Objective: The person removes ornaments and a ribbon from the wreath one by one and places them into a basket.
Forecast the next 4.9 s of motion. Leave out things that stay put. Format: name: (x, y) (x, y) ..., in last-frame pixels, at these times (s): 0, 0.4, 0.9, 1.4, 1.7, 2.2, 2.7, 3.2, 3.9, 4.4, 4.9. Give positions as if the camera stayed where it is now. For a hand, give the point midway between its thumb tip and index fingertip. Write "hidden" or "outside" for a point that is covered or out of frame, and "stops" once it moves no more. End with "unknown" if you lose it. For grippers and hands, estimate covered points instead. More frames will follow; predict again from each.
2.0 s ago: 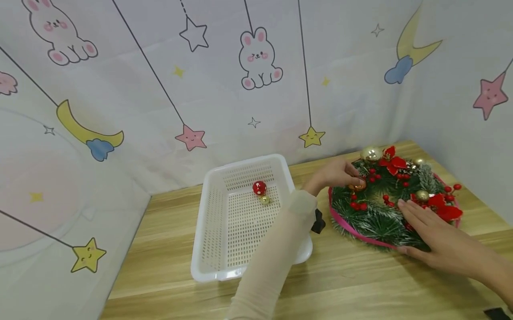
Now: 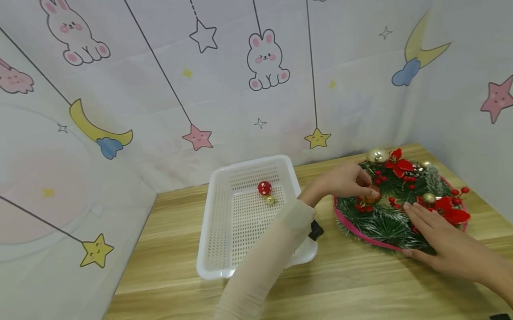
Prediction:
orange ball ornament: (372, 194) (371, 200) (368, 195) (352, 188) (334, 185) (306, 179) (277, 180) (257, 184) (246, 191) (245, 196) (245, 197)
left hand: (366, 196) (366, 200) (364, 192) (349, 185) (333, 183) (303, 177) (273, 178) (254, 181) (245, 190) (243, 195) (243, 195)

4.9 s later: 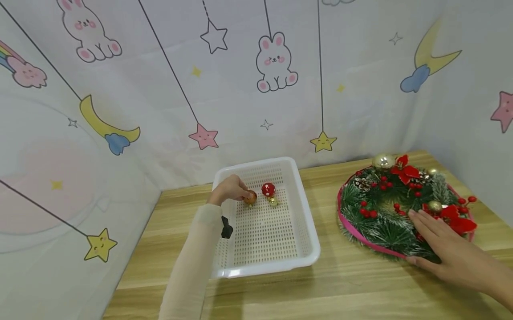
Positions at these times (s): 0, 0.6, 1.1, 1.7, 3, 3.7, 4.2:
left hand: (247, 195) (247, 186) (265, 165) (296, 150) (362, 148) (373, 159) (377, 160)

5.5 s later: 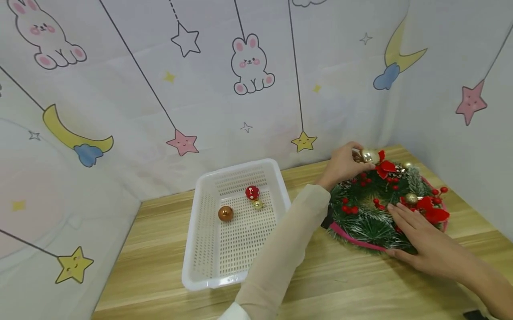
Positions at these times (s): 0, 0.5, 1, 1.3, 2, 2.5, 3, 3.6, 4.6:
large gold ball ornament: (370, 157) (373, 157) (365, 149) (355, 143) (339, 148) (317, 156) (290, 168) (274, 195) (266, 221)
left hand: (363, 158) (364, 157) (358, 151) (349, 144) (333, 149) (312, 157) (285, 170) (269, 196) (261, 220)

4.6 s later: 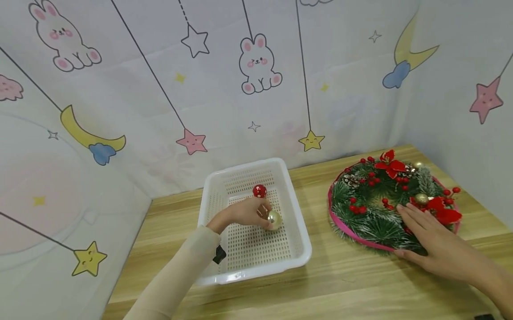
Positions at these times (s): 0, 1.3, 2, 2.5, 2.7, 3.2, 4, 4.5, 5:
left hand: (268, 218) (286, 179) (313, 155) (333, 157) (341, 164) (347, 176) (341, 193) (343, 195) (344, 189)
right hand: (388, 226) (391, 222) (418, 210) (422, 220) (422, 226) (421, 222) (427, 195) (433, 190) (415, 206)

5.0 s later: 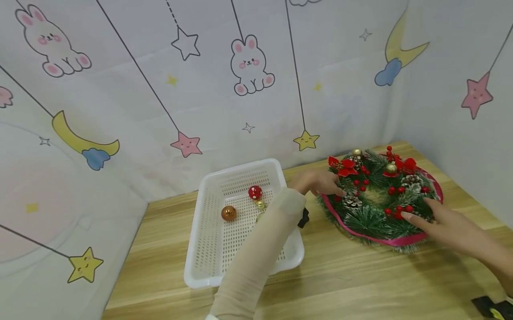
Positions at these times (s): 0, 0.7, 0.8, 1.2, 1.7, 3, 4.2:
green Christmas wreath: (381, 196) (375, 201) (372, 203) (367, 207) (362, 205) stops
left hand: (339, 188) (347, 225) (352, 228) (342, 217) (320, 166) (317, 182) (334, 178)
right hand: (409, 203) (396, 180) (389, 178) (382, 176) (376, 194) (378, 199) (377, 200)

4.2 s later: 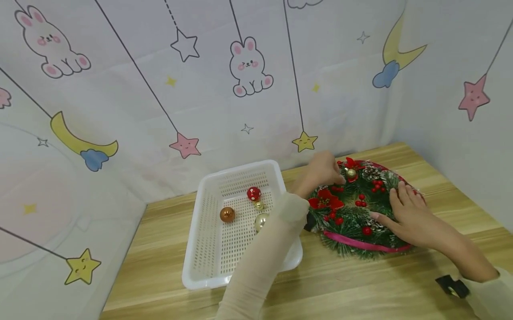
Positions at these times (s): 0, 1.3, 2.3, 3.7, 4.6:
small gold ball ornament: hidden (321, 167) (282, 182) (240, 195) (240, 200)
left hand: (333, 179) (320, 166) (280, 181) (236, 194) (237, 198)

